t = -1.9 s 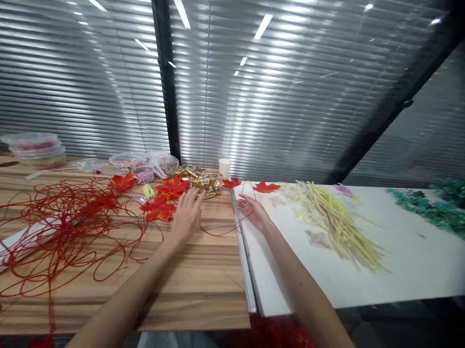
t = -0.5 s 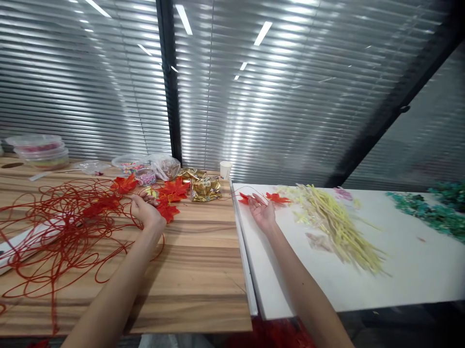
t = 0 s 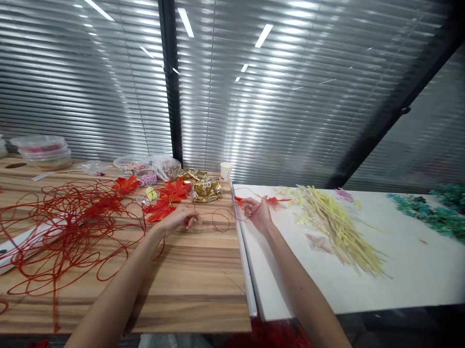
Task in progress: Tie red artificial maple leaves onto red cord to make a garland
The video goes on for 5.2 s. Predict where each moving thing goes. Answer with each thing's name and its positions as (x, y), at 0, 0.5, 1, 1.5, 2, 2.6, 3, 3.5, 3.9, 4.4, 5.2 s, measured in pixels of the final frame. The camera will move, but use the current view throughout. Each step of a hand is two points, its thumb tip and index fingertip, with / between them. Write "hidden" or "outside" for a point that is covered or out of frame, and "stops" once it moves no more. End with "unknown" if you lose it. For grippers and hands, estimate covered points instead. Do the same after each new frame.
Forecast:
red maple leaf sprig: (160, 209) (160, 209) (160, 209) (160, 209) (160, 209) (175, 211) (174, 200) (130, 170) (172, 170) (144, 165) (215, 214)
left hand: (199, 213)/(194, 224) (211, 242)/(211, 249) (206, 255)/(210, 260) (192, 197)/(192, 200) (163, 207)/(168, 199) (182, 206)/(181, 207) (173, 196)/(173, 192) (165, 191)/(156, 177) (173, 190)/(176, 185) (169, 189)/(159, 175) (216, 211)/(215, 206)
right hand: (266, 194)/(244, 201) (254, 194)/(238, 205) (236, 209)/(232, 209) (240, 203)/(231, 207) (241, 202)/(231, 207) (232, 212)/(231, 211) (233, 212)/(234, 210) (229, 215)/(225, 208) (229, 211)/(225, 211) (235, 204)/(231, 206) (225, 211)/(224, 220)

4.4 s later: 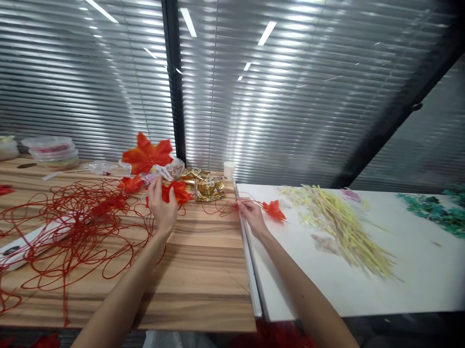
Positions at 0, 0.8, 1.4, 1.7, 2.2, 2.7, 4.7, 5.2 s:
red cord garland with maple leaves: (253, 205) (254, 207) (258, 214) (260, 216) (260, 218) (262, 220) (266, 227) (266, 228)
red maple leaf sprig: (150, 162) (222, 212) (217, 208) (219, 208) (227, 216) (230, 214) (235, 218) (235, 219)
left hand: (173, 188)/(164, 174) (220, 210)/(218, 205) (224, 216)/(222, 212) (222, 214)/(221, 212) (223, 216)/(221, 211) (223, 216)/(221, 212) (219, 213)/(221, 214) (222, 210)/(217, 210)
right hand: (239, 203)/(235, 205) (229, 210)/(228, 219) (224, 218)/(225, 226) (224, 220)/(225, 227) (223, 222)/(227, 232) (223, 223)/(227, 230) (222, 215)/(222, 221) unknown

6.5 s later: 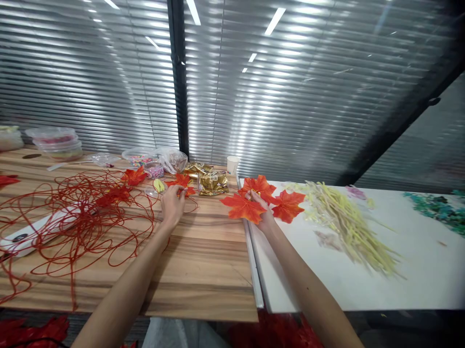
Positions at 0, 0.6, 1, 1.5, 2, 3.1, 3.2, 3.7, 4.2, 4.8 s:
red cord garland with maple leaves: (265, 200) (264, 203) (258, 204) (247, 220) (264, 218) (266, 223) stops
red maple leaf sprig: (247, 202) (239, 206) (232, 194) (200, 221) (215, 209) (228, 214) (228, 214) (226, 214) (226, 221) (225, 221)
left hand: (185, 190)/(186, 190) (178, 184)/(178, 183) (177, 182)/(178, 182) (191, 185)/(192, 187) (197, 189)/(199, 190) (218, 214)/(220, 212) (221, 217)/(222, 216) (197, 191)/(199, 183) (183, 203)/(186, 196) (185, 197)/(184, 199)
right hand: (252, 193)/(252, 198) (245, 198)/(242, 203) (241, 204)/(244, 215) (223, 221)/(212, 244) (248, 194)/(237, 190) (240, 199)/(239, 192) (240, 199)/(239, 192) (234, 201)/(229, 201) (226, 208)/(224, 215) (226, 209)/(221, 206)

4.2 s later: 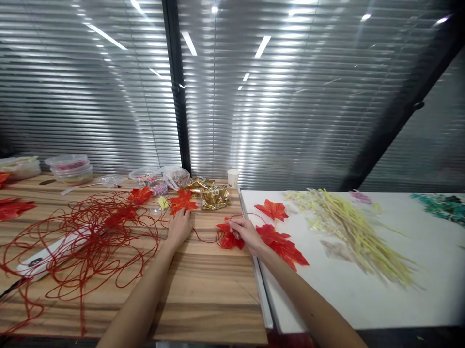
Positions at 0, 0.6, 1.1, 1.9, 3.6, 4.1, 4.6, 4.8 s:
red maple leaf sprig: (230, 235) (229, 235) (229, 234) (231, 238) hidden hidden (234, 213) (234, 214)
red maple leaf sprig: (182, 202) (183, 204) (185, 204) (220, 215) (228, 246) stops
left hand: (188, 218)/(191, 212) (189, 213)/(189, 215) (188, 203)/(184, 205) (205, 218)/(213, 210) (227, 226)/(228, 228) stops
right hand: (229, 222)/(228, 229) (229, 223)/(224, 220) (229, 223)/(224, 219) (232, 221)/(234, 228) unknown

